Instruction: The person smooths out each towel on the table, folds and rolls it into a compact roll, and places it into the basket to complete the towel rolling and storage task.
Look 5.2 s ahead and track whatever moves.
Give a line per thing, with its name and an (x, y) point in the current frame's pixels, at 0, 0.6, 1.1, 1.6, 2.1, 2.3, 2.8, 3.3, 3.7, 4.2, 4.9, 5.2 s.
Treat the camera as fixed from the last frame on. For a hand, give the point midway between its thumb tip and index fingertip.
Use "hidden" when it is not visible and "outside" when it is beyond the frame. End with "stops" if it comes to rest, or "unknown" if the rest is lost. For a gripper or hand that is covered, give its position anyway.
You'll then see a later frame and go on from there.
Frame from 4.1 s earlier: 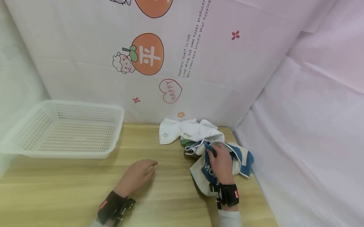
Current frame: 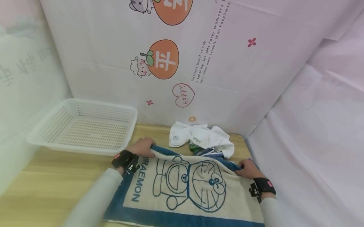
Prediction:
blue and cream Doraemon towel: (188, 186) (189, 187) (194, 179) (191, 180) (191, 181) (191, 179) (192, 178) (193, 171) (194, 180) (196, 182) (193, 182) (190, 181)
left hand: (159, 153) (153, 144) (151, 132) (157, 137) (156, 138) (154, 135) (148, 127) (144, 125) (135, 157) (127, 184) (148, 171) (144, 167)
right hand: (241, 171) (251, 174) (262, 155) (253, 156) (246, 160) (250, 162) (267, 158) (272, 156) (281, 187) (287, 207) (263, 206) (264, 200)

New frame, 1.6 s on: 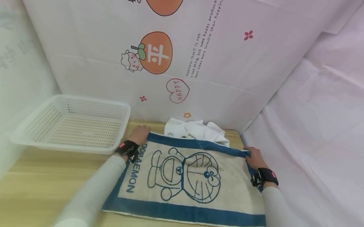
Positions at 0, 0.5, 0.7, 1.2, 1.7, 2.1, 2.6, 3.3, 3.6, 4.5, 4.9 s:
blue and cream Doraemon towel: (187, 178) (186, 178) (186, 177) (187, 175) (188, 169) (189, 178) (190, 180) (188, 180) (185, 179) stops
left hand: (151, 135) (150, 136) (148, 133) (141, 125) (137, 123) (127, 157) (119, 184) (142, 170) (138, 166) (154, 191) (156, 191)
right hand: (249, 153) (241, 156) (246, 158) (262, 154) (268, 152) (276, 183) (282, 203) (258, 203) (259, 197) (231, 202) (244, 195)

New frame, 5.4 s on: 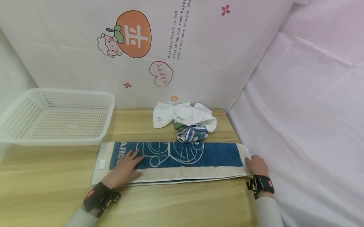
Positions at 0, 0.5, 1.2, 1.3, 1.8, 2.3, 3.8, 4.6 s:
blue and cream Doraemon towel: (173, 163) (172, 163) (173, 163) (178, 163) (180, 163) (162, 164) (152, 163) (149, 149)
left hand: (147, 166) (146, 167) (149, 166) (153, 164) (174, 153) (168, 157) (140, 168) (142, 131)
right hand: (253, 161) (250, 158) (254, 157) (259, 153) (239, 132) (166, 148) (175, 160) (164, 175)

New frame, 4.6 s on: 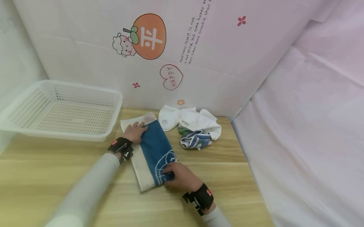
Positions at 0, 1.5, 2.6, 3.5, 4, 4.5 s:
blue and cream Doraemon towel: (152, 151) (144, 145) (144, 145) (144, 144) stops
left hand: (147, 132) (144, 169) (144, 166) (143, 159) (144, 153) (148, 154)
right hand: (166, 179) (155, 170) (153, 165) (155, 160) (151, 158) (150, 155)

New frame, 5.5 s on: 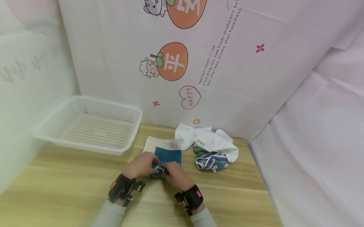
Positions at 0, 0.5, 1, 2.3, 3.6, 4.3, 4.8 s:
blue and cream Doraemon towel: (161, 159) (162, 163) (163, 166) (165, 168) (165, 170) (164, 160) (146, 130)
left hand: (161, 169) (161, 165) (160, 170) (166, 163) (165, 173) (163, 167) (141, 140)
right hand: (162, 172) (165, 170) (167, 171) (170, 161) (169, 173) (165, 163) (156, 131)

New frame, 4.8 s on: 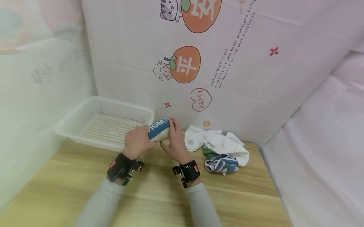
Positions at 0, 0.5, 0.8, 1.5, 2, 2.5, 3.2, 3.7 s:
blue and cream Doraemon towel: (159, 130) (134, 116) (136, 120) (140, 121) (136, 129) stops
white towel: (217, 141) (217, 141) (217, 141) (217, 141) (217, 141) (217, 141) (214, 138) (207, 147)
left hand: (154, 140) (133, 126) (134, 127) (146, 122) (176, 129) (183, 144) (194, 149) (206, 153)
right hand: (168, 131) (145, 134) (144, 135) (144, 135) (174, 148) (218, 150) (224, 141) (208, 150)

